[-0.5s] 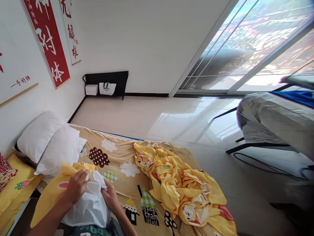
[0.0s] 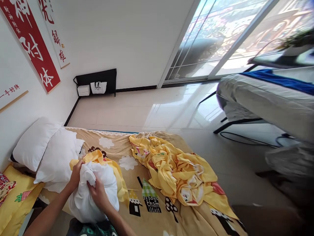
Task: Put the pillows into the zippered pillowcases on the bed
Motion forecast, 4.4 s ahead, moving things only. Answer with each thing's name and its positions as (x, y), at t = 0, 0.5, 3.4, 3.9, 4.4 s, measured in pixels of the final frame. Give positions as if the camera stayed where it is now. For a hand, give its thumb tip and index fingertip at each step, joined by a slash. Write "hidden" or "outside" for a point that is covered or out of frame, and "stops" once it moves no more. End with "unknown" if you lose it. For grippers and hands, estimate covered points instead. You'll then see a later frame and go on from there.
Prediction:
white pillow: (93, 190) (100, 179) (97, 193) (118, 175) (113, 192)
yellow bunny pillowcase: (101, 164) (84, 156) (92, 155) (99, 149) (99, 161)
left hand: (86, 164)/(84, 168) (89, 176)/(88, 179) (72, 155)/(74, 158) (71, 162)/(75, 171) (83, 172)/(79, 189)
right hand: (87, 182)/(84, 173) (87, 167)/(84, 164) (119, 201)/(108, 190) (93, 159)/(91, 156) (78, 168)/(75, 163)

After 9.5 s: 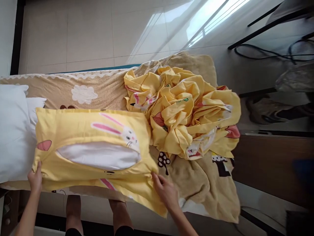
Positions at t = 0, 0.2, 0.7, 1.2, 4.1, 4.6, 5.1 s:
white pillow: (100, 156) (97, 162) (100, 161) (95, 160) (95, 158) (96, 160) (95, 156)
yellow bunny pillowcase: (96, 141) (93, 146) (91, 144) (93, 146) stops
left hand: (39, 162)/(38, 163) (57, 168)/(53, 163) (89, 173)/(89, 166) (62, 164)/(57, 168) (59, 168)/(56, 166) (54, 177)/(52, 178) (46, 176)/(44, 178)
right hand: (152, 175)/(157, 186) (141, 185)/(140, 184) (119, 181)/(124, 184) (136, 164)/(135, 166) (137, 169)/(137, 172) (152, 181)/(153, 180) (149, 171)/(151, 175)

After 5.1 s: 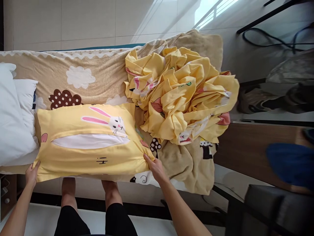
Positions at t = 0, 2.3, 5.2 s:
yellow bunny pillowcase: (90, 132) (96, 127) (97, 122)
right hand: (142, 153)/(143, 157) (156, 123)/(150, 121) (158, 120)/(153, 116)

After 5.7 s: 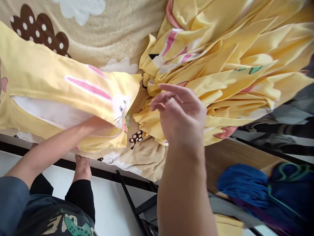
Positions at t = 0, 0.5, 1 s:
white pillow: hidden (56, 111) (65, 111)

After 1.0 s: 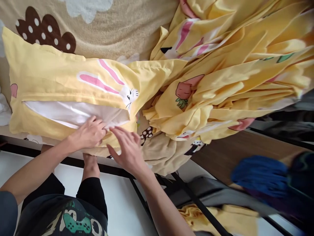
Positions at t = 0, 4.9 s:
white pillow: (76, 114) (80, 126)
yellow bunny pillowcase: (76, 92) (80, 97)
left hand: (101, 136)/(101, 137) (103, 146)/(102, 154)
right hand: (113, 140)/(112, 130) (129, 144)/(132, 142)

